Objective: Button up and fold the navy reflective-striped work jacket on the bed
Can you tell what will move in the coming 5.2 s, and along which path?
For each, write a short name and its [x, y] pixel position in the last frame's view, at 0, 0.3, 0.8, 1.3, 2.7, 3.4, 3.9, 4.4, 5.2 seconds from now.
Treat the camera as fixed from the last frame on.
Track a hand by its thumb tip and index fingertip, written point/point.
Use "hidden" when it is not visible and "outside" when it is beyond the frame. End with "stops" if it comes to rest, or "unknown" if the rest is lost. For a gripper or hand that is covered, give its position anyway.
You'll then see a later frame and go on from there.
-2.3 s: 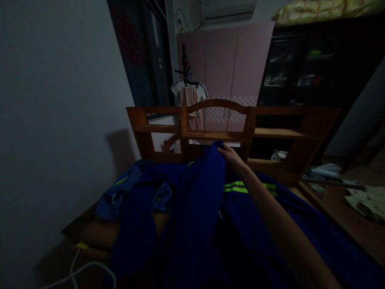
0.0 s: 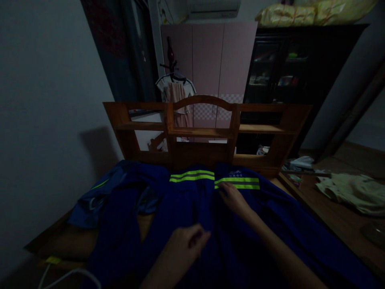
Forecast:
navy reflective-striped work jacket: [215, 229] [217, 224] [216, 219] [216, 216] [221, 218] [217, 208] [216, 211] stops
left hand: [210, 217]/[210, 226] [217, 185]/[213, 180] [205, 182]/[204, 182] [207, 181]/[206, 182] [214, 185]/[212, 183] [215, 185]/[218, 185] stops
right hand: [220, 193]/[219, 189] [231, 191]/[233, 180] [248, 184]/[249, 178] [224, 194]/[221, 196] [235, 176]/[234, 174] [222, 185]/[218, 183] stops

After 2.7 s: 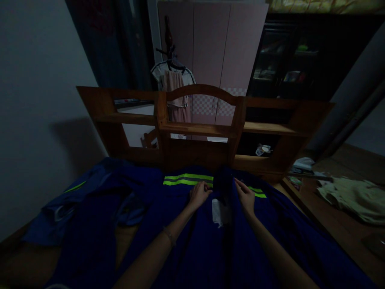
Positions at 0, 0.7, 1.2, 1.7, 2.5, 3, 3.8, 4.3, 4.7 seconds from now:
navy reflective-striped work jacket: [218, 233] [213, 223] [212, 226] [212, 227] stops
left hand: [211, 191]/[209, 189] [212, 193]/[216, 193] [212, 193]/[217, 193] [212, 193]/[215, 193] [212, 193]/[216, 194] [213, 193]/[217, 193] [214, 194]/[216, 194] [213, 194]/[213, 192] [211, 194]/[211, 192]
right hand: [237, 183]/[235, 180] [221, 194]/[216, 192] [221, 195]/[218, 193] [220, 196]/[218, 194] stops

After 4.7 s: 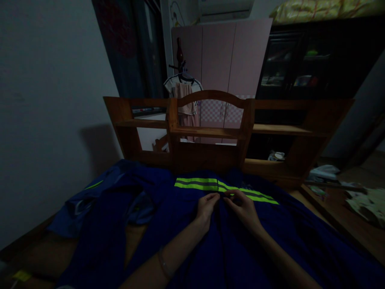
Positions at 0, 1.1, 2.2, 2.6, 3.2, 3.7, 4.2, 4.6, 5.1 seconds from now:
navy reflective-striped work jacket: [221, 234] [224, 238] [223, 236] [219, 234] [221, 228] [221, 224] [224, 225] [223, 224] [225, 227]
left hand: [221, 196]/[220, 195] [230, 201]/[231, 195] [226, 196]/[226, 195] [220, 199]/[222, 196] [213, 184]/[218, 170] [212, 190]/[215, 182] [219, 206]/[219, 194] [218, 198]/[218, 197] [223, 199]/[221, 199]
right hand: [227, 198]/[226, 194] [233, 198]/[233, 202] [232, 195]/[232, 201] [260, 194]/[266, 188] [279, 194]/[285, 187] [287, 192]/[285, 188] [276, 180]/[271, 170] [240, 207]/[232, 208] [241, 213]/[231, 213]

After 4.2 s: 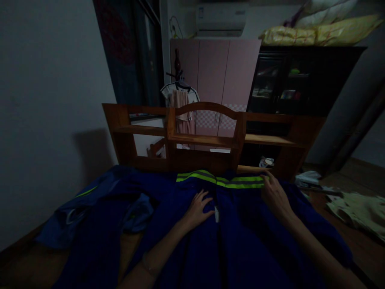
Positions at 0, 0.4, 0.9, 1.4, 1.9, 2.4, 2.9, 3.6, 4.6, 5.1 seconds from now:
left hand: [214, 211]/[214, 199] [213, 203]/[212, 202] [218, 204]/[215, 204] [218, 206]/[216, 203] [217, 209]/[221, 206] [221, 206]/[221, 205] [219, 207]/[215, 204] [220, 208]/[216, 202] [217, 208]/[221, 207] [195, 183]/[190, 171]
right hand: [265, 186]/[260, 177] [233, 211]/[226, 213] [234, 217]/[224, 218] [229, 217]/[222, 216] [226, 210]/[222, 207] [224, 210]/[225, 209] [224, 211]/[223, 209] [226, 208]/[225, 208] [227, 211]/[223, 209] [253, 187]/[255, 174]

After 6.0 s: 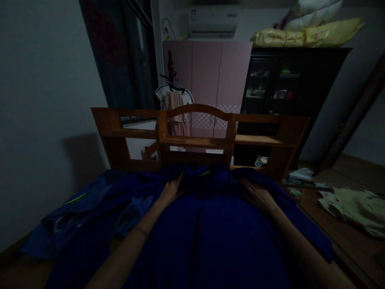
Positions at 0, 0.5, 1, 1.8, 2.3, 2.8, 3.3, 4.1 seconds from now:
navy reflective-striped work jacket: [203, 226] [203, 233] [204, 242] [204, 232] [203, 235] stops
left hand: [185, 188]/[183, 172] [204, 213]/[204, 210] [202, 218]/[202, 215] [200, 215]/[199, 212] [202, 217]/[204, 213] [202, 218]/[204, 215] [207, 215]/[203, 213] [205, 216]/[201, 211]
right hand: [246, 193]/[242, 180] [212, 262]/[210, 228] [234, 237]/[227, 223] [212, 226]/[206, 227] [210, 216]/[206, 214] [210, 216]/[207, 216] [209, 218]/[209, 217] [208, 219]/[210, 215]

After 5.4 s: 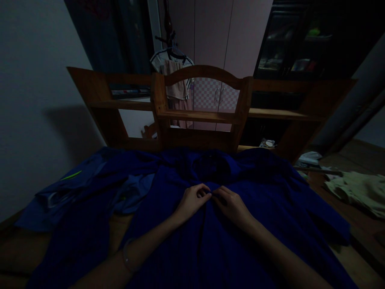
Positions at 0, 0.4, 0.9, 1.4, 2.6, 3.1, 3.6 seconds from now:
navy reflective-striped work jacket: [209, 217] [209, 217] [209, 217] [209, 217] [206, 232] [202, 234] [198, 247]
left hand: [210, 195]/[211, 192] [212, 194]/[211, 194] [208, 195]/[211, 195] [207, 195]/[210, 194] outside/[181, 281] unknown
right hand: [216, 198]/[212, 195] [217, 195]/[214, 199] [217, 196]/[214, 198] [217, 196]/[215, 198] outside/[251, 277] outside outside/[236, 281]

